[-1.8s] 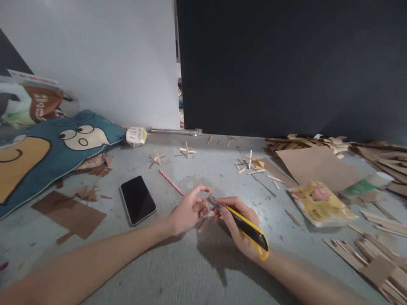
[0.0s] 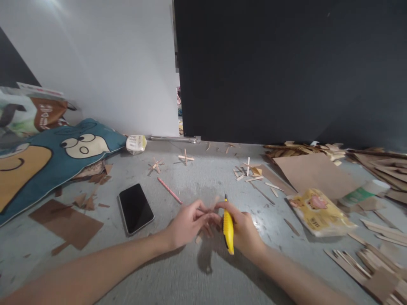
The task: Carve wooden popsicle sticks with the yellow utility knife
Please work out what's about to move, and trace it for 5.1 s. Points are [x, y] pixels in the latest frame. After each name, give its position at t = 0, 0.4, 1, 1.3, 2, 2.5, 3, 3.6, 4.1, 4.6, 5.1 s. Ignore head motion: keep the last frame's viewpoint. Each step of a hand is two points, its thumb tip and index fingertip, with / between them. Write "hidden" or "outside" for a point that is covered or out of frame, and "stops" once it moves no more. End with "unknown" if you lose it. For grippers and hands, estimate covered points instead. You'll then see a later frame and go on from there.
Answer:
yellow and black utility knife: [228, 227] [234, 225] [224, 231] [221, 229] [221, 230] [222, 229] [226, 231] [240, 230] [234, 233] [234, 232] [238, 226]
notched wooden popsicle stick: [209, 213] [212, 214] [211, 209] [211, 209] [213, 210] [213, 208] [200, 196] [204, 201] stops
left hand: [216, 214]/[207, 218] [216, 214]/[208, 218] [217, 215]/[210, 216] [219, 216]/[212, 217] [219, 220]/[213, 219] [218, 217]/[212, 216] [206, 199]/[200, 200] [206, 200]/[207, 201] [208, 203]/[209, 199] [210, 205]/[210, 197] [213, 210]/[211, 198]
right hand: [212, 217]/[213, 214] [215, 210]/[213, 219] [214, 216]/[211, 214] [217, 219]/[210, 213] [217, 221]/[211, 213] [215, 220]/[211, 212] [215, 216]/[213, 216] [226, 214]/[218, 200] [219, 217]/[212, 207] [218, 216]/[211, 203] [217, 214]/[211, 202]

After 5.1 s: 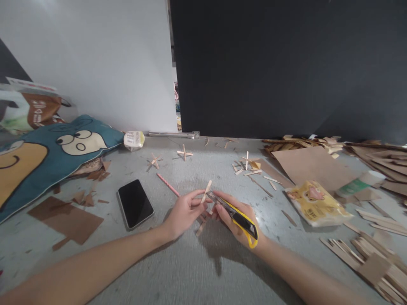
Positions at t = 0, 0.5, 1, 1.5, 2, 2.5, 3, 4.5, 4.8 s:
yellow and black utility knife: [237, 218] [234, 222] [231, 227] [236, 219] [239, 217] [240, 220] [235, 221] [238, 211] [240, 217]
left hand: [212, 203]/[210, 192] [210, 199]/[209, 196] [210, 200]/[210, 197] [206, 194]/[208, 202] [204, 192]/[202, 204] [203, 191]/[203, 201] [205, 193]/[204, 201] [205, 191]/[206, 201] [205, 191]/[206, 198]

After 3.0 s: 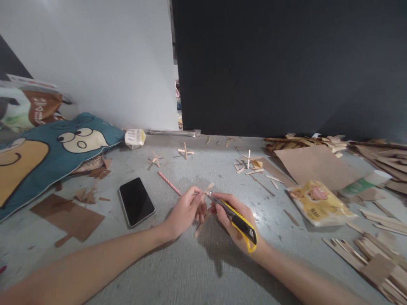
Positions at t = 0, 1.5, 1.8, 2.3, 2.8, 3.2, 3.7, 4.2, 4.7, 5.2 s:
yellow and black utility knife: [237, 219] [240, 210] [241, 216] [239, 216] [240, 216] [241, 211] [241, 212] [242, 214] [242, 213] [242, 210]
right hand: [217, 205]/[211, 198] [221, 198]/[213, 196] [220, 201]/[214, 196] [218, 202]/[213, 197] [219, 201]/[214, 198] [222, 198]/[216, 195] [222, 200]/[214, 198] stops

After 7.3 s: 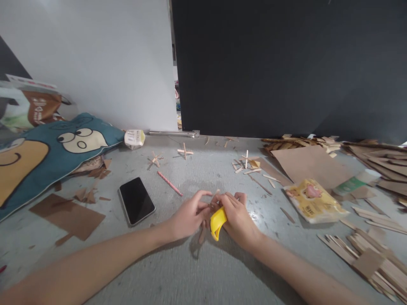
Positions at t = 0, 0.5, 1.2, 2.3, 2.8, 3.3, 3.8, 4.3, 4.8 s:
yellow and black utility knife: [219, 219] [219, 217] [221, 214] [224, 220] [221, 221] [223, 221] [229, 220] [229, 221] [225, 216]
left hand: [216, 207]/[215, 202] [217, 213]/[219, 194] [218, 212]/[217, 190] [209, 211]/[215, 186] [211, 210]/[216, 189] [213, 213]/[215, 190] [211, 215]/[219, 193] [211, 214]/[221, 196] [214, 208]/[214, 188]
right hand: [219, 206]/[214, 208] [221, 212]/[213, 209] [216, 211]/[213, 208] [215, 205]/[212, 206] [215, 206]/[213, 210] [212, 207]/[212, 208] [211, 205]/[215, 216] [210, 208]/[210, 213] [215, 201]/[217, 197]

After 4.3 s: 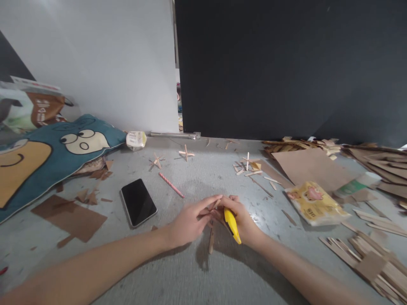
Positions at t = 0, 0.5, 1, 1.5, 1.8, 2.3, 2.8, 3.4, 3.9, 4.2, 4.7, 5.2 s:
yellow and black utility knife: [231, 223] [227, 218] [228, 224] [229, 229] [227, 230] [221, 232] [231, 199] [222, 212] [221, 222] [220, 220] [215, 222] [215, 221]
notched wooden popsicle stick: [215, 207] [213, 202] [213, 202] [213, 206] [213, 208] [213, 208] [220, 217] [213, 210] [207, 203] [210, 200] stops
plain wooden popsicle stick: [212, 238] [212, 238] [212, 238] [212, 238] [212, 238] [212, 238] [212, 238] [229, 236] [227, 238] stops
left hand: [213, 216]/[223, 198] [215, 210]/[215, 189] [215, 210]/[219, 194] [212, 212]/[217, 205] [212, 212]/[213, 209] [216, 206]/[206, 217] [204, 199]/[205, 202] [203, 199]/[204, 200] [219, 219]/[219, 199] [217, 213]/[216, 196] [214, 210]/[214, 199] [218, 208]/[224, 206]
right hand: [212, 210]/[212, 215] [217, 203]/[219, 199] [215, 206]/[213, 207] [215, 209]/[216, 214] [218, 209]/[214, 210] [217, 211]/[216, 220] [232, 204]/[226, 201] [222, 213]/[224, 218] [207, 204]/[211, 213] [214, 202]/[215, 209] [216, 207]/[212, 210] [221, 213]/[214, 212]

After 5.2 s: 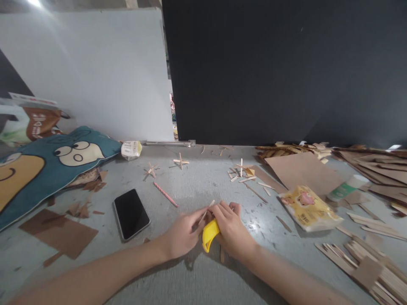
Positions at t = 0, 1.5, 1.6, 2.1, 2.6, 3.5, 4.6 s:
yellow and black utility knife: [211, 231] [214, 236] [215, 236] [216, 234] [215, 248] [210, 254] [211, 245]
notched wooden popsicle stick: [207, 211] [210, 209] [209, 210] [208, 211] [205, 218] [205, 222] [202, 218]
left hand: [212, 218]/[219, 215] [212, 219]/[216, 213] [213, 220]/[216, 221] [212, 221]/[214, 222] [205, 216]/[202, 239] [209, 212]/[203, 227] [204, 208]/[200, 238]
right hand: [217, 223]/[209, 222] [213, 220]/[209, 224] [214, 219]/[210, 224] [214, 219]/[210, 222] [211, 225]/[209, 233] [206, 232]/[204, 234] [208, 224]/[209, 232]

